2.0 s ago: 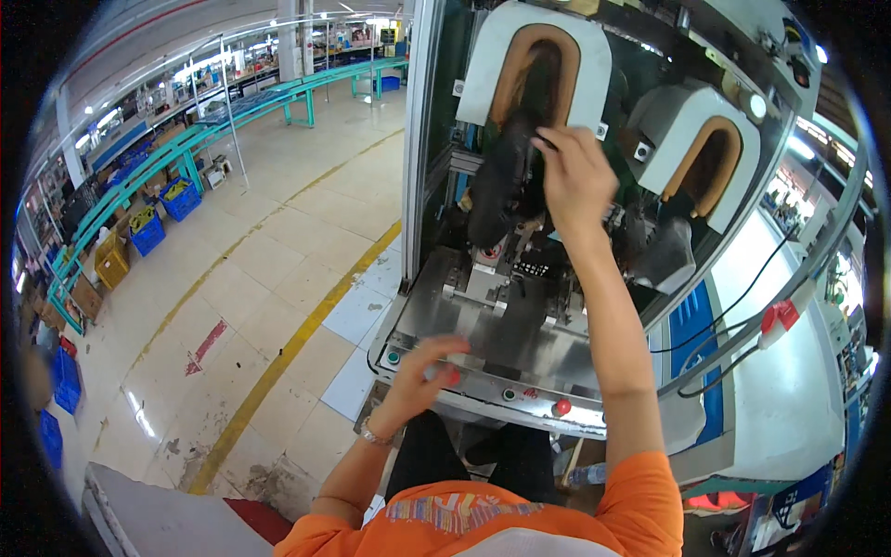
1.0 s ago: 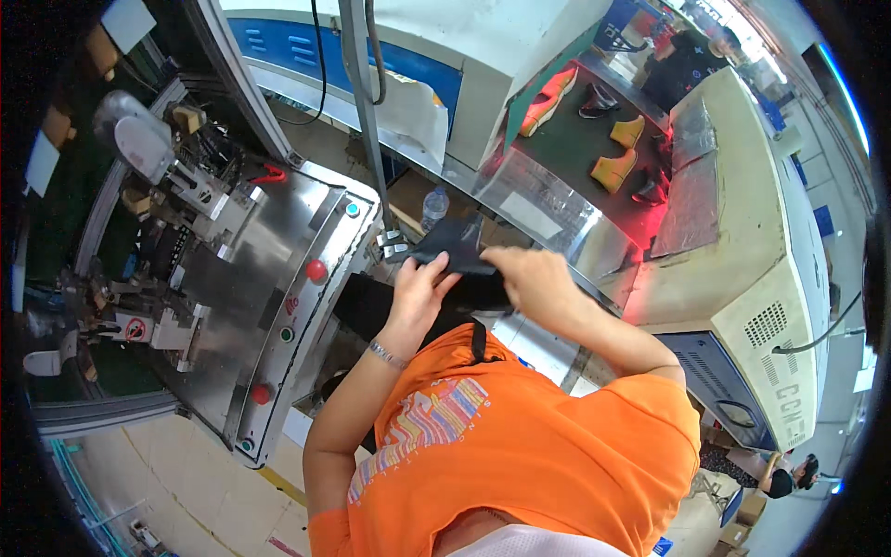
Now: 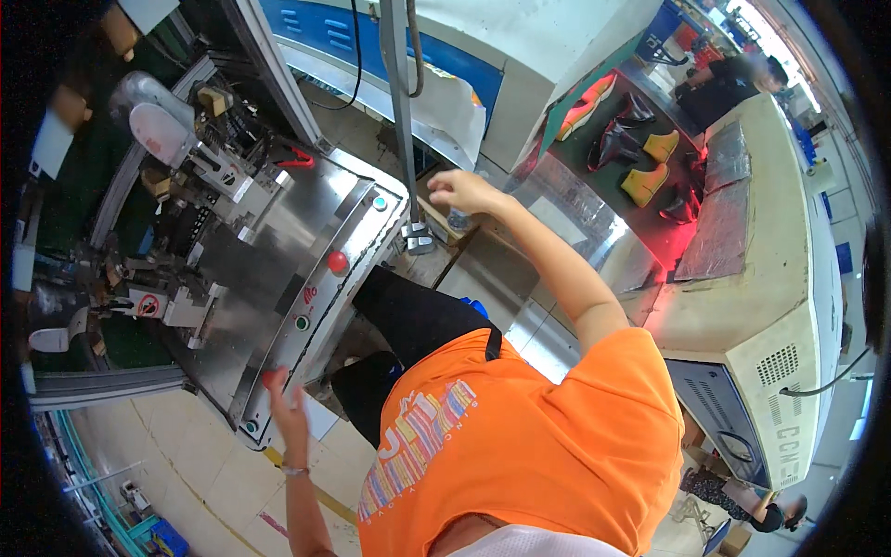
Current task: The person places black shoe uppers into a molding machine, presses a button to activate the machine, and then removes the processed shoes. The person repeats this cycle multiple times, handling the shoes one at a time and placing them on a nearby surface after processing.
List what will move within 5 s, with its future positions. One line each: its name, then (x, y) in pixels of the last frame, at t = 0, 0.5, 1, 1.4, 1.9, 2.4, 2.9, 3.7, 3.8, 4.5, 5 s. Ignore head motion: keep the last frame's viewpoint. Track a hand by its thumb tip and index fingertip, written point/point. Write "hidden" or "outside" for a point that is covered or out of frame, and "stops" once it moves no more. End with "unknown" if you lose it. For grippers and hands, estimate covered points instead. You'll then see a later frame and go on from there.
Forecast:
left hand: (296, 386)/(284, 371) (235, 423)/(234, 427) (234, 427)/(235, 431) (236, 426)/(234, 434) (240, 422)/(237, 426) stops
right hand: (435, 198)/(434, 187) (388, 187)/(395, 174) (393, 187)/(393, 185) (397, 185)/(396, 181) (402, 177)/(401, 170) stops

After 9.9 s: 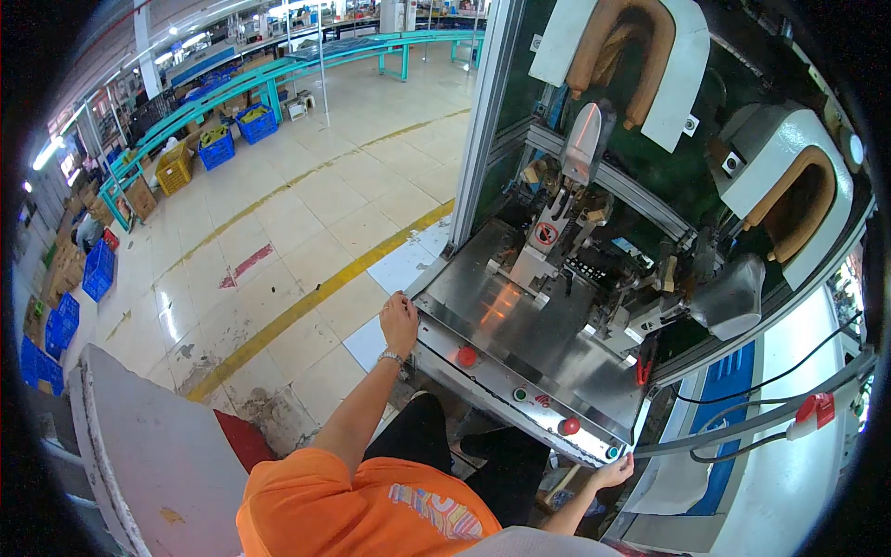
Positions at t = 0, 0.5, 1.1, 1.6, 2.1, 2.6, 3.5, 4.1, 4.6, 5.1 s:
black shoe upper: hidden hidden hidden hidden outside outside outside outside (595, 471) (564, 443)
left hand: (409, 303)/(405, 299) (409, 303)/(405, 300) (409, 302)/(405, 300) (409, 303)/(406, 301) (391, 291)/(385, 280) (397, 278)/(389, 278) (407, 294)/(415, 302) (424, 351)/(424, 334) (571, 413)/(588, 423) (525, 393)/(532, 391)
right hand: (627, 459)/(630, 455) (627, 458)/(630, 455) (627, 458)/(630, 455) (626, 460)/(630, 457) (617, 448)/(618, 444) (612, 457)/(618, 456) outside unknown

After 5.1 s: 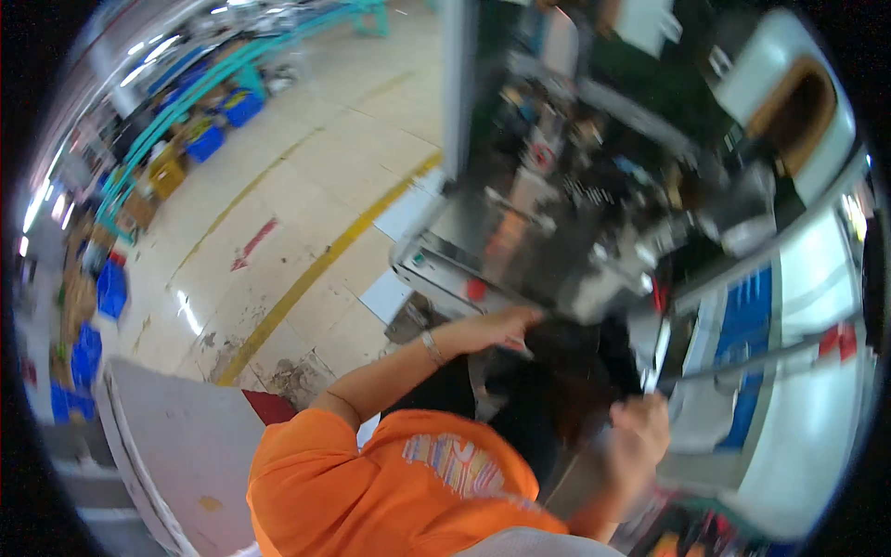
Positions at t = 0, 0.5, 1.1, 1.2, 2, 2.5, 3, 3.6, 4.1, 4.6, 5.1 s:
black shoe upper: (582, 373) (604, 377) (601, 381) (595, 390) (725, 218) (711, 222) (726, 218) (708, 209) (711, 212) (715, 212) (724, 211)
left hand: (536, 322)/(544, 320) (583, 310)/(597, 332) (611, 358)/(618, 346) (610, 367)/(619, 354) (732, 153)/(732, 151) (698, 192)/(688, 184) (707, 319)/(738, 292) (674, 305)/(713, 276) (681, 308)/(716, 283) (696, 314)/(723, 275) (668, 314)/(687, 298)
right hand: (619, 416)/(617, 413) (640, 432)/(646, 437) (664, 394)/(674, 370) (648, 380)/(655, 351) (779, 207)/(776, 200) (745, 235)/(732, 221) (685, 282)/(671, 257) (663, 255)/(656, 245) (662, 264)/(656, 255) (659, 266)/(656, 259) (657, 348)/(671, 349)

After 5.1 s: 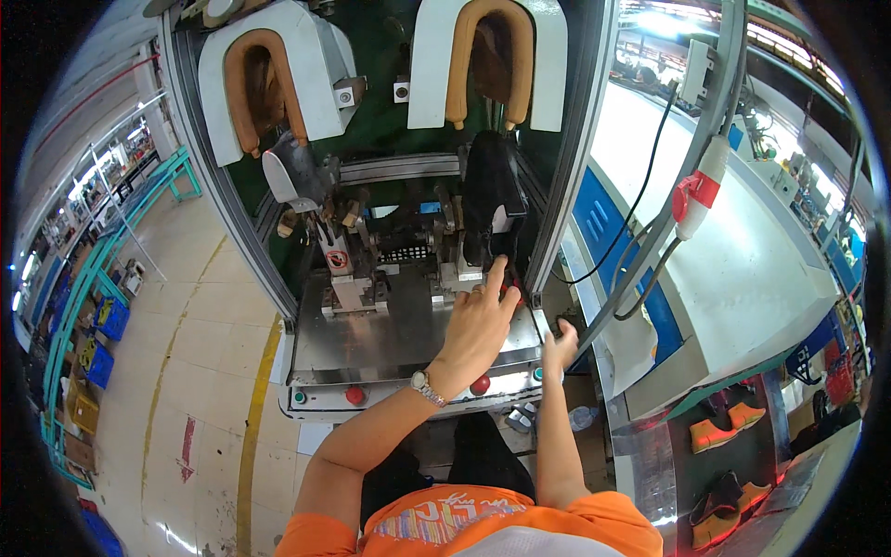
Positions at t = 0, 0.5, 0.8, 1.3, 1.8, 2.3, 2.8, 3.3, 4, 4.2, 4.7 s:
black shoe upper: (493, 199) (497, 198) (489, 161) (486, 149) (487, 186) stops
black shoe upper: (720, 497) (720, 497) (720, 497) (720, 497) (720, 497) (720, 497) (720, 497) (720, 497) (640, 476) (599, 461) (476, 409)
left hand: (502, 315)/(508, 291) (506, 310)/(505, 293) (505, 261)/(503, 240) (492, 252)/(496, 231) (490, 303)/(494, 286) (459, 394)/(454, 383) (450, 395)/(448, 389) (454, 395)/(458, 383) (544, 446)/(548, 440) (579, 472)/(592, 485) (479, 412)/(501, 430)
right hand: (545, 333)/(558, 324) (542, 375)/(568, 362) (556, 365)/(573, 363) (560, 365)/(568, 364) (561, 365)/(566, 362) (550, 361)/(558, 360) (667, 496)/(675, 495) (681, 517)/(681, 521) (728, 456)/(736, 448) (692, 442)/(703, 437) (519, 446)/(523, 456)

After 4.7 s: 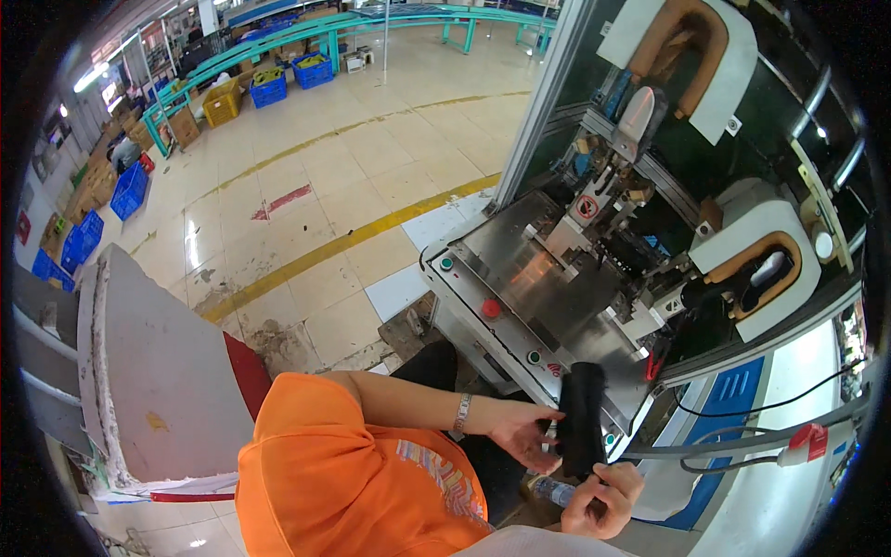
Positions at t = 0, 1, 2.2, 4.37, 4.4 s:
black shoe upper: (582, 418) (548, 324) (618, 148) (634, 157) (634, 157)
left hand: (564, 419)/(558, 447) (544, 276)/(557, 297) (613, 87)/(624, 95) (611, 146)/(625, 133) (610, 147)/(625, 134)
right hand: (601, 477)/(601, 487) (632, 429)/(631, 426) (666, 147)/(667, 143) (612, 217)/(600, 208) (610, 216)/(599, 207)

